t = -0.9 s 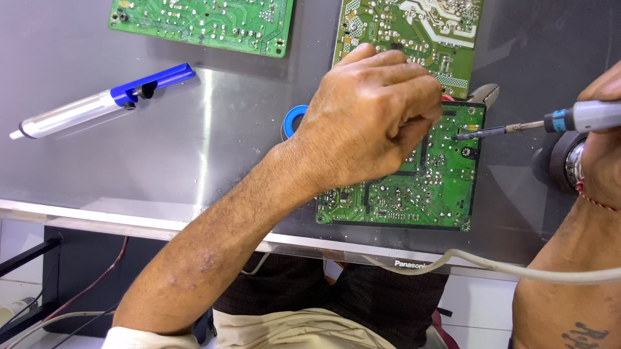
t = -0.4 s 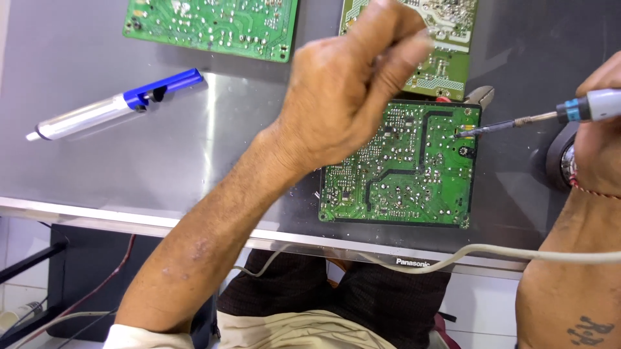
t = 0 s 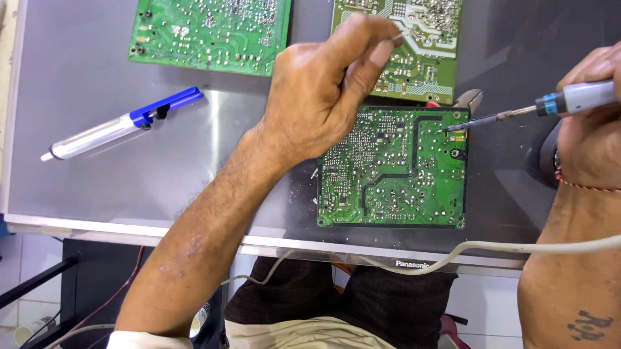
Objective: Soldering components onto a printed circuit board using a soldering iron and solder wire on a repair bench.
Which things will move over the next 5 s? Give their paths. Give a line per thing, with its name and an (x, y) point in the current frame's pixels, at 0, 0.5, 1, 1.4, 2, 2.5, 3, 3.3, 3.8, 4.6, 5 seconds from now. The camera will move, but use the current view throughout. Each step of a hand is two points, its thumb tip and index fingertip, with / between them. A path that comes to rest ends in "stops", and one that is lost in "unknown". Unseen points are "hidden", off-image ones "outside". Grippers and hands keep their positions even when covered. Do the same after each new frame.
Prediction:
grey-handled soldering iron: (548, 105) (562, 104) (552, 109) (550, 110) (550, 125) (543, 117) (547, 119) (548, 119) (545, 117) (543, 119) (541, 122)
thin solder wire: (400, 35) (418, 100) (417, 106) (416, 110) (425, 112) (451, 108) (439, 121) (446, 131) (447, 133) (449, 134) (451, 136)
left hand: (378, 56)/(394, 40) (404, 102)/(403, 105) (404, 106)/(400, 113) (396, 120)/(399, 121) (417, 105)/(410, 109) (431, 108)/(427, 111) (418, 121)/(422, 122) (438, 127)/(434, 130) (429, 127)/(411, 141) (431, 138)/(416, 146) (432, 136)/(419, 149)
right hand: outside/(590, 82) outside/(613, 83) outside/(599, 93) outside/(597, 92) outside/(604, 104) (613, 75)/(597, 91) (611, 76)/(596, 90) (614, 77)/(602, 89) (612, 82)/(596, 95) (609, 83)/(595, 91) (608, 84)/(591, 94)

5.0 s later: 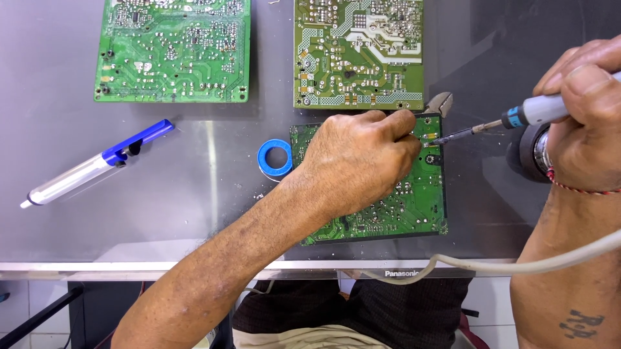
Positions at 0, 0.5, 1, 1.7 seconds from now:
left hand: (406, 145)/(395, 158) (402, 149)/(396, 161) (389, 152)/(395, 156) (389, 163)/(395, 157)

